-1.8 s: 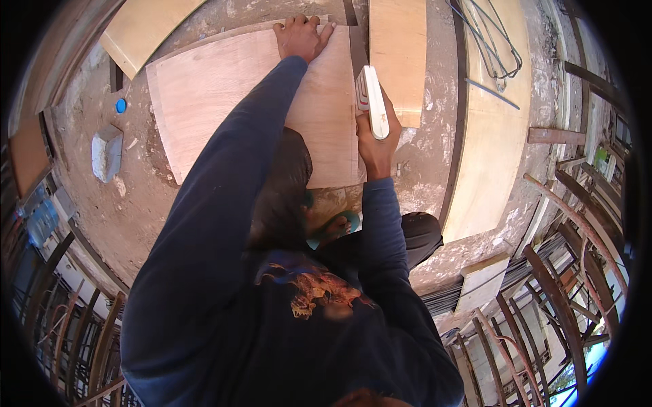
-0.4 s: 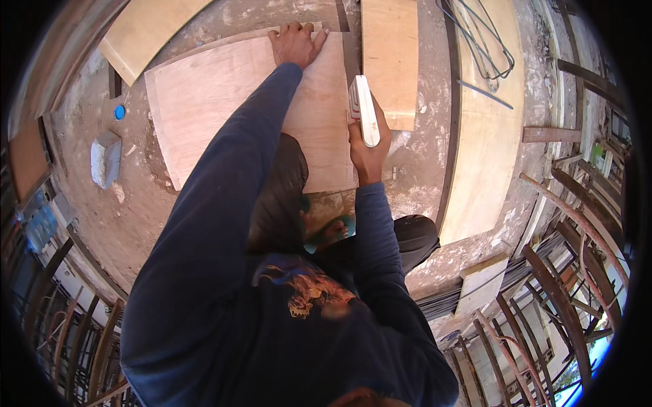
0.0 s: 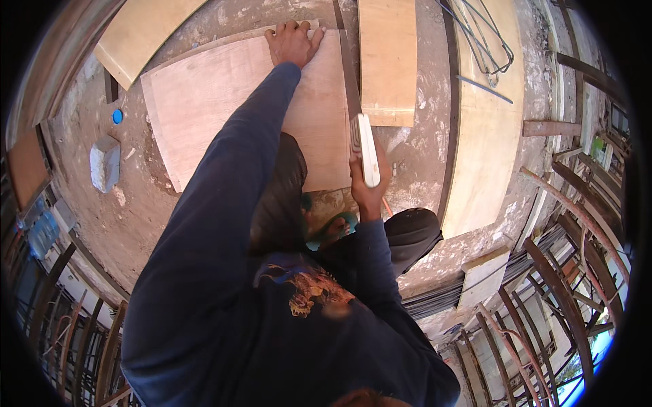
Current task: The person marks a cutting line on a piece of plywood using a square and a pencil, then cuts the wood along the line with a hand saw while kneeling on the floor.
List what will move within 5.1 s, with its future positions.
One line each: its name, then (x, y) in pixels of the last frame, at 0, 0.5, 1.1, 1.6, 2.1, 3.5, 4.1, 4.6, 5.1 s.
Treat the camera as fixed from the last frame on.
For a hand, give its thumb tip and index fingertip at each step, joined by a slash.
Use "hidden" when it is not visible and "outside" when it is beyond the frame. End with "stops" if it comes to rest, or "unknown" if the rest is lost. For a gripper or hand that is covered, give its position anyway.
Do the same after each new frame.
hand saw with white flag-pattern handle: (358, 112) (356, 97) (348, 80) (347, 79) (347, 86) (351, 83) (347, 121) (350, 131) (346, 128)
left hand: (324, 31)/(306, 29) (323, 28)/(307, 27) (314, 31)/(297, 32) (312, 29)/(295, 31) (311, 30)/(294, 32) (318, 32)/(300, 32) (308, 35)/(291, 37) (308, 30)/(291, 31) (304, 22)/(288, 24)
right hand: (356, 159)/(367, 136) (354, 141)/(369, 116) (344, 135)/(356, 109) (347, 131)/(359, 106) (345, 135)/(357, 112) (348, 138)/(363, 110) (347, 179)/(361, 152) stops

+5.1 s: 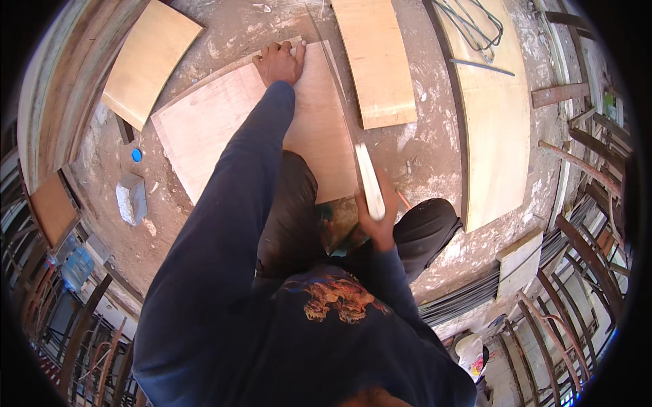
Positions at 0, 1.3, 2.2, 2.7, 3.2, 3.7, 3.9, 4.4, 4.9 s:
hand saw with white flag-pattern handle: (356, 136) (360, 117) (363, 192) (373, 177) (368, 171) (367, 175) (357, 86) (430, 209) (513, 336)
left hand: (302, 37)/(288, 41) (320, 45)/(304, 46) (297, 43)/(282, 46) (294, 36)/(274, 34) (295, 29)/(276, 29) (289, 28)/(272, 26) (313, 37)/(294, 33) (303, 29)/(284, 25) (285, 99)/(277, 63)
right hand: (362, 190)/(373, 163) (364, 167)/(374, 142) (372, 242)/(382, 216) (368, 243)/(382, 204) (351, 239)/(371, 200) (354, 230)/(365, 194) (344, 138)/(362, 108) (392, 257)/(430, 234) (468, 352)/(494, 348)

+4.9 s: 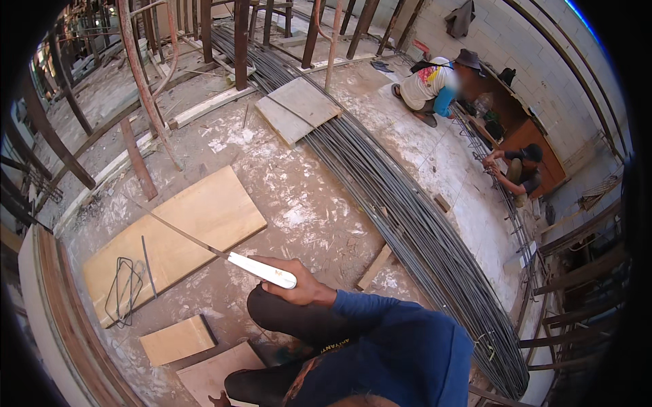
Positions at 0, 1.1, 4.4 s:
hand saw with white flag-pattern handle: (224, 255) (450, 176) (449, 61)
left hand: (222, 385)/(205, 389) (166, 291)/(221, 315) outside
right hand: (267, 286)/(251, 257) (465, 198)/(444, 188) (450, 59)/(450, 65)

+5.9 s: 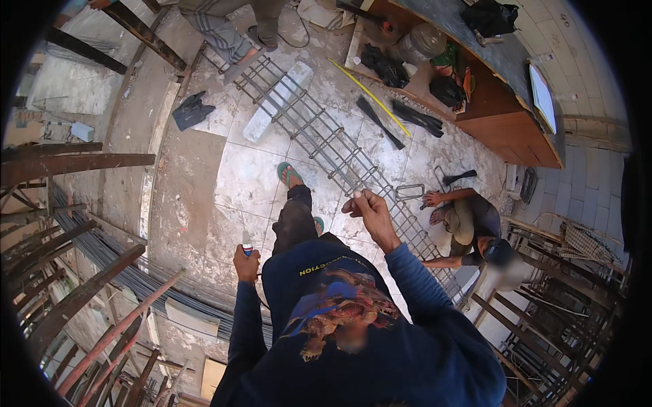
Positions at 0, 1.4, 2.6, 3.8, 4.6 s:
hand saw with white flag-pattern handle: (247, 239) (340, 210) (326, 180) (346, 272) (337, 303)
hand saw with orange-red handle: (365, 14) (365, 14) (359, 14) (278, 74) (219, 342)
left hand: (255, 251)/(251, 251) (343, 224)/(341, 227) (339, 197)/(340, 201) (358, 260)/(358, 264) (345, 284)/(348, 281)
right hand: (353, 197)/(349, 200) (352, 21)/(351, 22) (357, 16)/(357, 16) (276, 69)/(272, 73) (202, 324)/(206, 320)

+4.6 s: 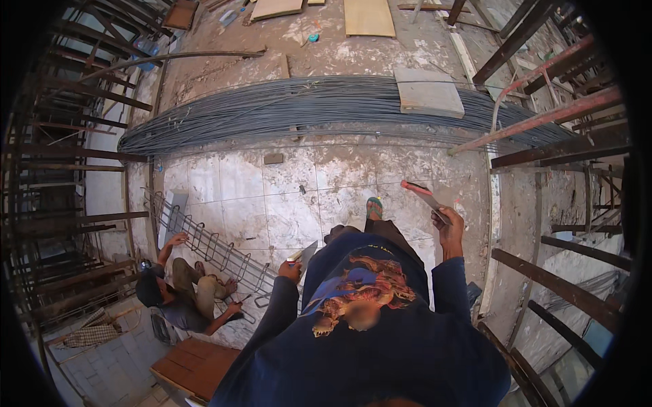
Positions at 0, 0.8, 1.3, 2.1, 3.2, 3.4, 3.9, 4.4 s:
hand saw with white flag-pattern handle: (304, 256) (275, 160) (244, 81) outside (232, 3) (236, 11) (241, 14) (241, 14)
hand saw with orange-red handle: (426, 198) outside outside outside outside stops
left hand: (301, 263)/(298, 262) (276, 169)/(275, 169) (252, 86)/(252, 92) outside (239, 8)/(235, 7) (243, 18)/(238, 16) outside outside
right hand: (444, 209)/(439, 205) outside outside outside outside outside outside outside

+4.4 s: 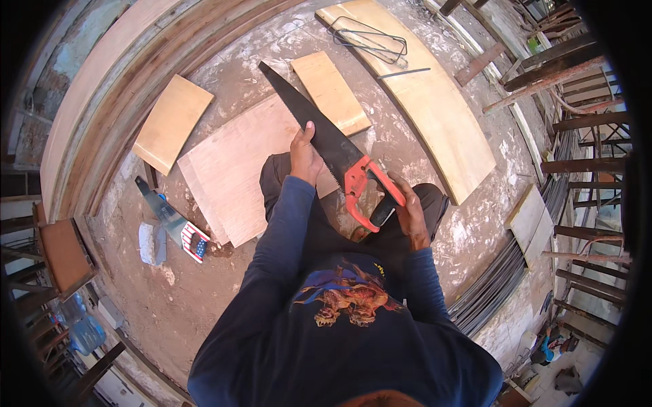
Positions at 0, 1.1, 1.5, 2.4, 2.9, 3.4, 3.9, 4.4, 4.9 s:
hand saw with orange-red handle: (332, 144) (334, 140) (339, 139) (350, 161) (344, 163) (331, 137) (324, 127) (334, 146) (343, 160)
left hand: (312, 123)/(316, 121) (293, 119)/(278, 105) (292, 112)/(279, 101) (286, 105)/(274, 102) (282, 104)/(270, 101) (287, 103)/(276, 103) (287, 104)/(280, 108) stops
right hand: (409, 191)/(391, 177) (348, 170)/(350, 156) (356, 167)/(357, 157) (368, 184)/(370, 172) (362, 198)/(363, 176) (345, 170)/(346, 160) (338, 156)/(339, 148) (347, 171)/(348, 161) (360, 187)/(359, 166)

